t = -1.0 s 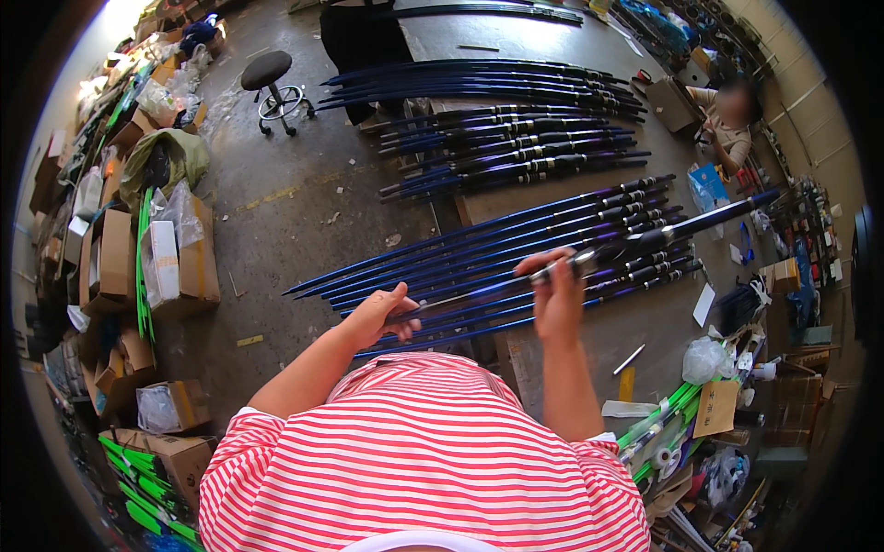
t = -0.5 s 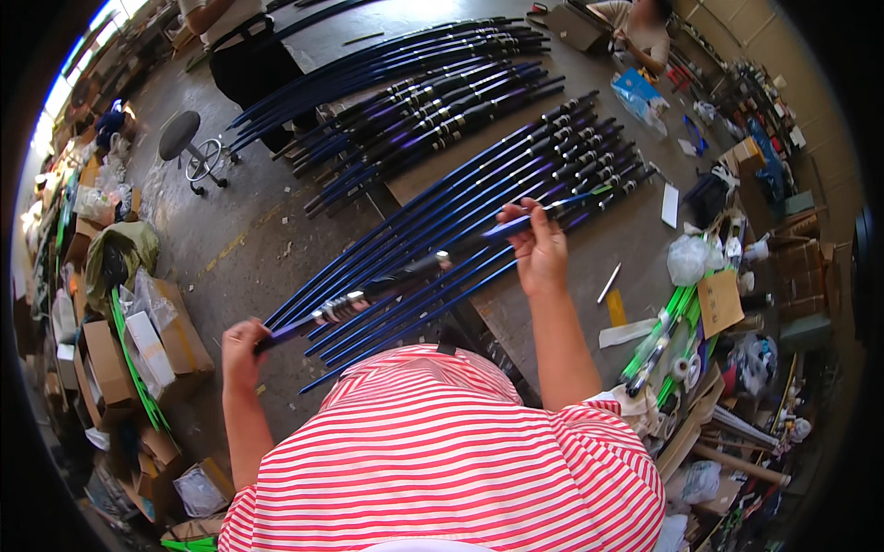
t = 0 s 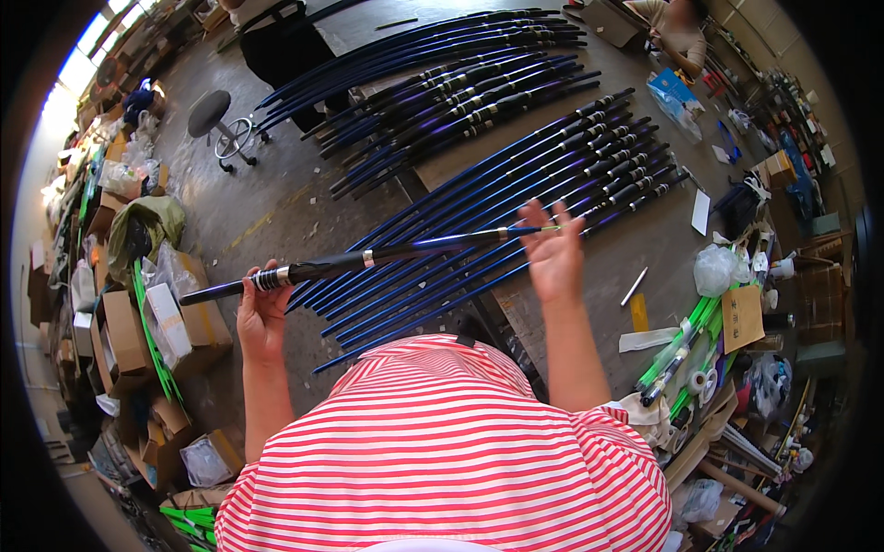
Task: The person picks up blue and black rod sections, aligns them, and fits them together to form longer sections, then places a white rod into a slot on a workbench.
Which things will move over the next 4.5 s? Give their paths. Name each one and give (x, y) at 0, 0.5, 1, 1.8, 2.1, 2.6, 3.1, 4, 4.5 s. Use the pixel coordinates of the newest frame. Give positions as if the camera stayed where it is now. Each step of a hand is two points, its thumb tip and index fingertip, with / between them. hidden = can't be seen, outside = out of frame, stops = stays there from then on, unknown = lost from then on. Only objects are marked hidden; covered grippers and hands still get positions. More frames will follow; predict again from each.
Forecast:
blue and black fishing rod: (380, 255) (301, 233) (503, 83) (512, 228) (495, 216) (534, 242) (498, 151) hidden hidden
left hand: (243, 282)/(257, 268) (190, 286)/(222, 166) (419, 263)/(448, 279) (280, 353)/(287, 364) (318, 323)/(305, 289) (387, 354)/(397, 397) (387, 240)/(369, 254) (390, 246)/(380, 214) (403, 292)/(382, 251)
right hand: (578, 215)/(551, 200) (437, 321)/(445, 321) (421, 273)/(423, 259) (606, 177)/(608, 167) (556, 178)/(552, 182) (564, 181)/(569, 221) (525, 237)/(523, 240) (583, 281)/(586, 282) (448, 273)/(459, 234)

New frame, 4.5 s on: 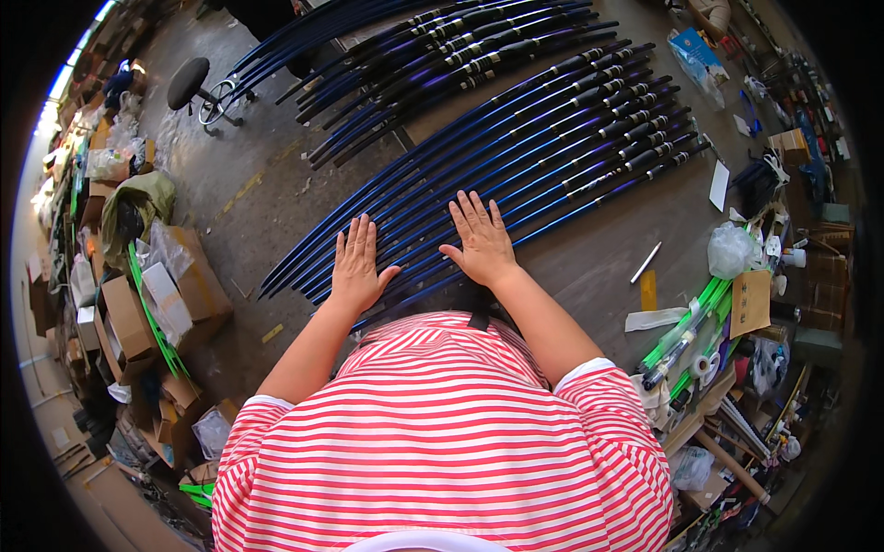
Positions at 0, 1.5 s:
left hand: (394, 266)/(370, 223) (267, 313)/(266, 298)
right hand: (443, 246)/(455, 201) (449, 270)/(456, 239)

